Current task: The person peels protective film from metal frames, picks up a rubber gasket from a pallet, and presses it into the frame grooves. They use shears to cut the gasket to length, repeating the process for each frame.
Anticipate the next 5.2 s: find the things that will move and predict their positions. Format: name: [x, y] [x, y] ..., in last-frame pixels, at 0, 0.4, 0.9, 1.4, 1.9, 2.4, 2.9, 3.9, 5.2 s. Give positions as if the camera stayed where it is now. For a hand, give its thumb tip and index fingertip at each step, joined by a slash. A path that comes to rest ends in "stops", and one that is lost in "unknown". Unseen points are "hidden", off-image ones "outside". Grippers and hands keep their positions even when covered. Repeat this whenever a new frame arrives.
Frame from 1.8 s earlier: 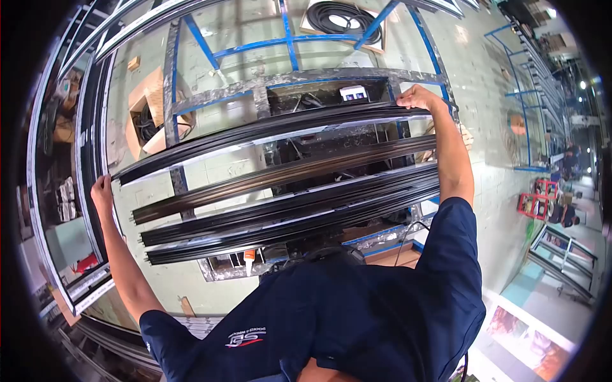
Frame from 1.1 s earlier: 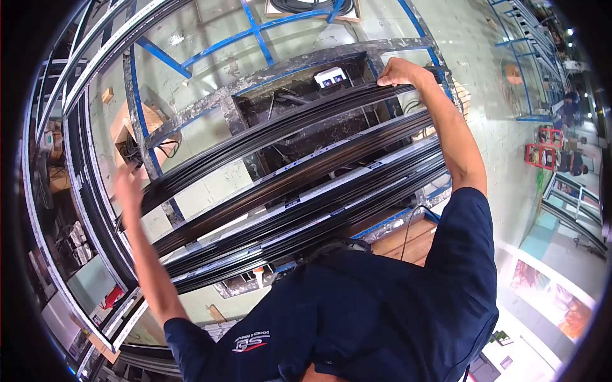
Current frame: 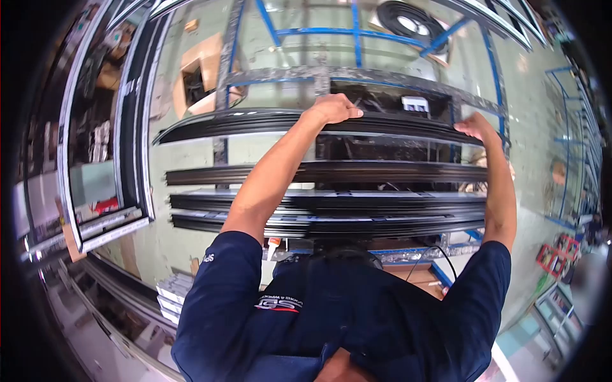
black metal profile with white film: [335, 127] [313, 121] [301, 121] [313, 124] [395, 126] [417, 128] [417, 130] [401, 130] [268, 127]
black rubber gasket strip: [335, 118] [310, 115] [298, 115] [313, 119] [388, 119] [411, 122] [406, 124] [394, 124] [267, 119]
left hand: [363, 114]/[354, 112] [226, 118]/[223, 120] [173, 129]/[169, 128] [170, 111]/[165, 103] [291, 122]/[291, 105] [296, 119]/[290, 101] [294, 120]/[288, 103] [294, 119]/[291, 103] [192, 136]/[183, 123]
right hand: [456, 126]/[463, 131] [455, 125]/[465, 132] [457, 126]/[461, 128] [453, 125]/[465, 131] [476, 136]/[477, 131] [494, 143]/[496, 139] [500, 144]/[496, 139] [480, 141]/[477, 136] [353, 113]/[362, 115]

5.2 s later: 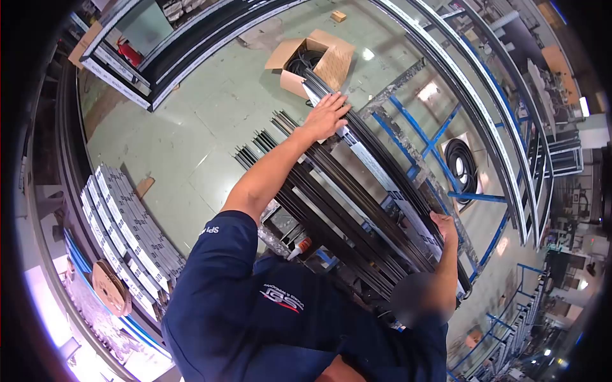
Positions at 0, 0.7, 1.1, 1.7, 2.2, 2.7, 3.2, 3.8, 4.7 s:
black metal profile with white film: [392, 177] [389, 172] [390, 173] [385, 169] [385, 166] [381, 164] [383, 163] [401, 178] [406, 190]
black rubber gasket strip: [397, 172] [394, 167] [394, 169] [389, 164] [388, 161] [385, 159] [388, 158] [404, 174] [409, 187]
left hand: [346, 122]/[350, 106] [358, 121]/[354, 101] [352, 115]/[347, 91] [351, 117]/[335, 93] [350, 119]/[341, 100] [342, 109]/[325, 86] [340, 108]/[327, 84] [321, 81]/[312, 72] [316, 76]/[310, 74]
right hand: [431, 214]/[430, 217] [396, 159]/[399, 155] [416, 184]/[414, 182] [421, 196]/[421, 199] [364, 122]/[369, 137] [387, 148]/[395, 167] [410, 190]/[421, 180] [374, 171]/[390, 152] [413, 209]/[426, 196]

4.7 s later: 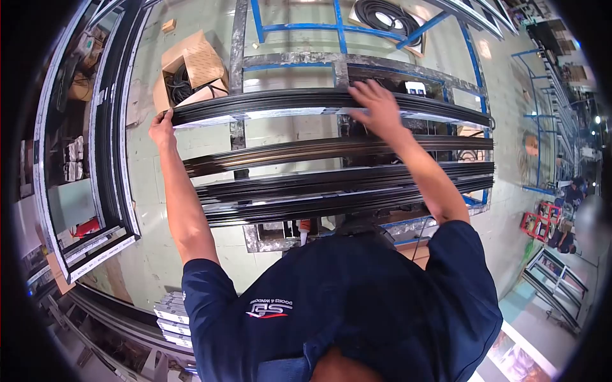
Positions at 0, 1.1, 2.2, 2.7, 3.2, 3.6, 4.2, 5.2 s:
black metal profile with white film: [330, 101] [328, 103] [338, 102] [334, 101] [319, 102] [325, 101] [354, 99] [425, 113]
black rubber gasket strip: [330, 95] [328, 96] [339, 94] [334, 94] [319, 95] [325, 95] [358, 95] [423, 102]
left hand: [170, 109]/[166, 112] [169, 109]/[166, 113] [162, 117]/[163, 113] [164, 117]/[164, 114] [164, 118]/[165, 116] [164, 119]/[165, 116] [224, 91]/[214, 78] [376, 113]/[381, 97]
right hand: [352, 112]/[352, 88] [294, 113]/[288, 90] [356, 116]/[362, 91] [314, 120]/[315, 90] [270, 123]/[259, 95] [266, 122]/[250, 98] [412, 119]/[423, 98] [492, 209]/[489, 204]

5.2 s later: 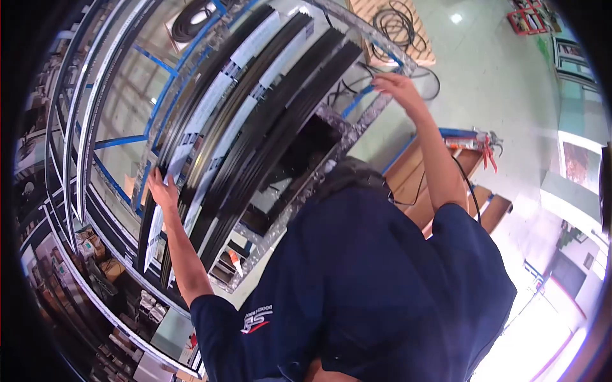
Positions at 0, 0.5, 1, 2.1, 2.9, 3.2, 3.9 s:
black metal profile with white film: [186, 124] [197, 120] [209, 99] stops
metal shears: [484, 137] [484, 137] [484, 137] [478, 134] [499, 126] [505, 102] [439, 90]
left hand: [168, 176]/[157, 167] [167, 176]/[156, 166] [170, 179]/[154, 169] [332, 113]/[318, 101] [408, 95]/[400, 79] [525, 118]/[531, 101] [446, 103]/[438, 103]
right hand: [379, 80]/[374, 76] [412, 149]/[410, 145] [508, 179]/[505, 175] [497, 143]/[498, 140] [515, 134]/[518, 131] [533, 124]/[534, 115] [488, 89]/[470, 70]

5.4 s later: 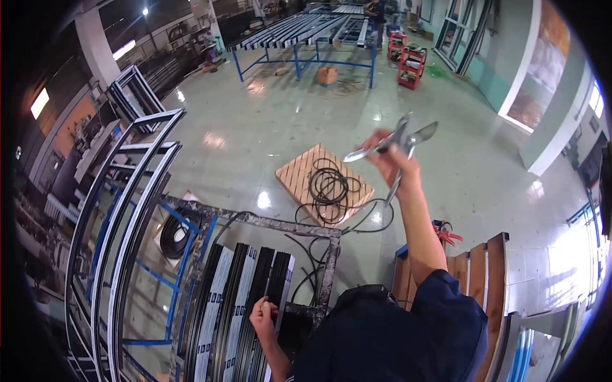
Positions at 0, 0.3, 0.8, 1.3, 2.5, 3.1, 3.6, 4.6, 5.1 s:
metal shears: [400, 145] [339, 213] [388, 256] [391, 266] [372, 235] [359, 225] [361, 223] [364, 226] [359, 223]
left hand: [267, 302]/[269, 298] [259, 298]/[261, 293] [256, 306]/[259, 302] [259, 306]/[259, 302] [221, 275]/[205, 275] [220, 277]/[204, 275] [220, 279]/[205, 276] [221, 278]/[208, 270] [220, 276]/[212, 270]
right hand: [396, 147]/[377, 134] [334, 224]/[326, 222] [381, 257]/[380, 255] [383, 265]/[383, 265] [370, 239]/[371, 242] [357, 229]/[358, 233] [361, 227]/[362, 230] [360, 231]/[363, 235] [357, 228]/[358, 230]

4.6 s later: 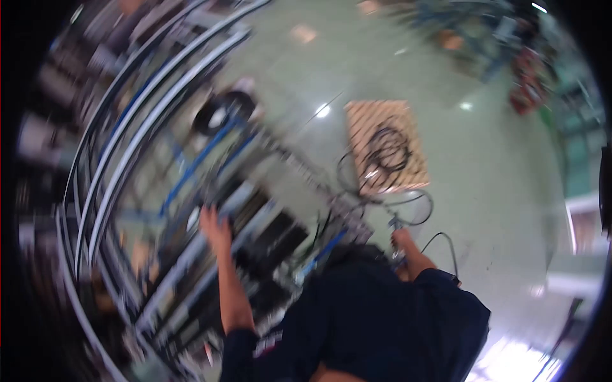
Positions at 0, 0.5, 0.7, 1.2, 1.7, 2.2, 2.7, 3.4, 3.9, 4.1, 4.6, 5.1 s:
bronze metal profile: [210, 272] [210, 272] [210, 272] [223, 260] [232, 251] [235, 251] [237, 250] [234, 253] [232, 253] [231, 254] [224, 261] [202, 271]
metal shears: [397, 231] [395, 225] [394, 222] [395, 212] [494, 149] [394, 187] [395, 194] [437, 170] [492, 156] [496, 152] [430, 123] [346, 194]
left hand: [224, 218]/[213, 205] [225, 214]/[218, 205] [226, 216]/[219, 211] [249, 224]/[234, 213] [243, 227]/[231, 226] [245, 231]/[232, 234] [249, 233]/[234, 236] [250, 234]/[236, 238] [249, 233]/[235, 236] [249, 233]/[235, 234] [251, 231]/[237, 230] [213, 203]/[206, 199]
right hand: [390, 233]/[390, 238] [389, 228]/[389, 230] [390, 224]/[389, 226] [390, 216]/[389, 219] [484, 143]/[480, 142] [390, 193]/[389, 196] [387, 200]/[388, 201] [428, 172]/[427, 171] [482, 155]/[481, 150] [485, 149]/[487, 140] [419, 134]/[417, 135] [343, 204]/[343, 207]

